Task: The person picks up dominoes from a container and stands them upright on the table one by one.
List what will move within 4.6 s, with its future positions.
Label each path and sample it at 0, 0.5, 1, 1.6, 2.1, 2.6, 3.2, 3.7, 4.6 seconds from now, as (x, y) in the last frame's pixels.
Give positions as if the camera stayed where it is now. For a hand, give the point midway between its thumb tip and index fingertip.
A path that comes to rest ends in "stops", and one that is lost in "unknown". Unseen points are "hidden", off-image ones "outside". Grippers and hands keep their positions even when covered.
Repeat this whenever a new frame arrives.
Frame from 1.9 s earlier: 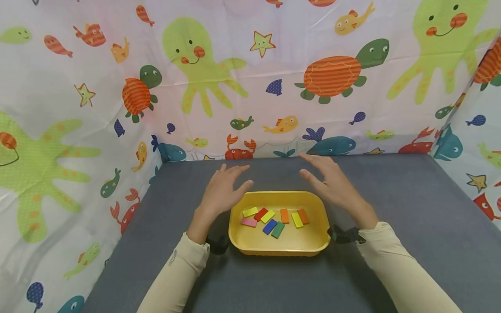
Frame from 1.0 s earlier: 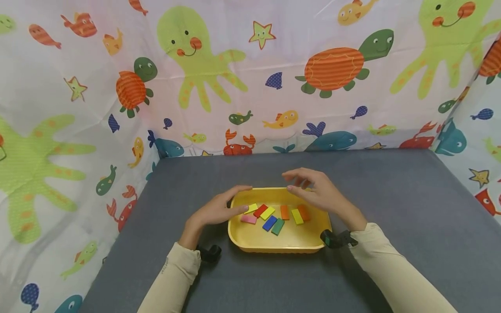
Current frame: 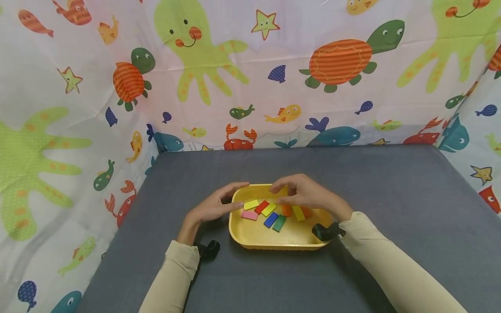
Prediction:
right hand: (275, 197) (271, 204) (272, 207) (272, 210) stops

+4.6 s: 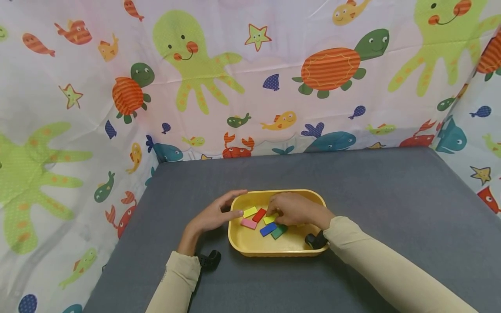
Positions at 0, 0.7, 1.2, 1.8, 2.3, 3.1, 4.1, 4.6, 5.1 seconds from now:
yellow domino: (269, 219) (273, 207) (291, 194) (317, 185) (334, 189) (340, 202) stops
right hand: (272, 219) (277, 208) (292, 197) (317, 188) (335, 193) (339, 205) (339, 204) (343, 190) (316, 183)

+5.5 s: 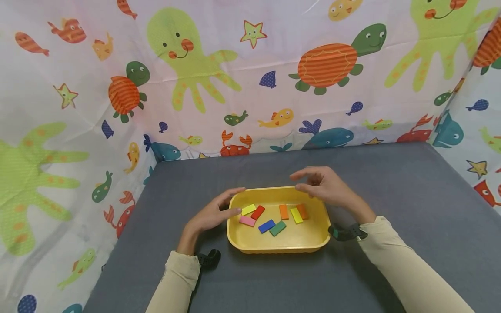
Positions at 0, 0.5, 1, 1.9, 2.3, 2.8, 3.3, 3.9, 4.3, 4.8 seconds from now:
right hand: (295, 184) (278, 194) (267, 206) (262, 211) (260, 214) (263, 215) (262, 217) (263, 219) (265, 219) (266, 214)

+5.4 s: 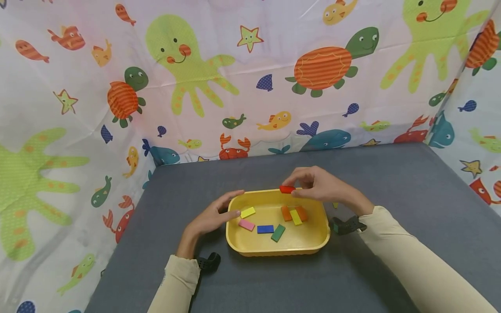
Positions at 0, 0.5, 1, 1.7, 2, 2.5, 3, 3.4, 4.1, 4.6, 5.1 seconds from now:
red domino: (287, 190) (325, 178) (350, 187) (346, 200) stops
right hand: (288, 192) (326, 181) (350, 191) (345, 202) (345, 201) (345, 202) (351, 192) (335, 175) (273, 191) (255, 204) (253, 215)

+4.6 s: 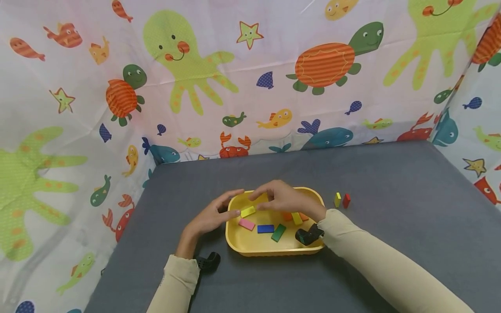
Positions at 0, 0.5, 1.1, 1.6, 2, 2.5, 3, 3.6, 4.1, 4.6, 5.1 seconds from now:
yellow domino: (248, 211) (248, 211) (254, 212) (253, 213) (253, 214) (254, 218) (256, 220) (258, 220) (268, 208) (304, 187) (346, 180)
right hand: (255, 203) (253, 215) (259, 210) (257, 211) (257, 213) (257, 217) (258, 219) (260, 221) (272, 210) (307, 190) (346, 184)

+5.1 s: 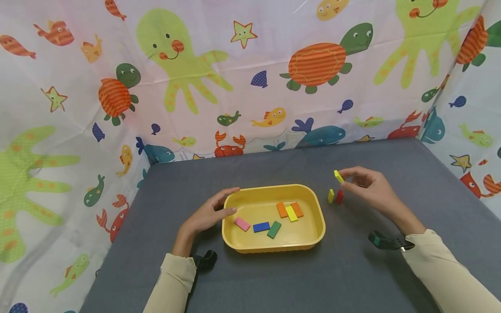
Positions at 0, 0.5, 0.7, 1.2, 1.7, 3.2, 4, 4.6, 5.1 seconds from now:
yellow domino: (339, 177) (351, 190) (349, 195) stops
blue domino: (261, 227) (261, 227) (261, 227) (261, 227) (261, 227) (261, 227) (259, 216) stops
right hand: (339, 181) (350, 193) (349, 196) (348, 199) (347, 198) (264, 203) (262, 217) (269, 211) (263, 209)

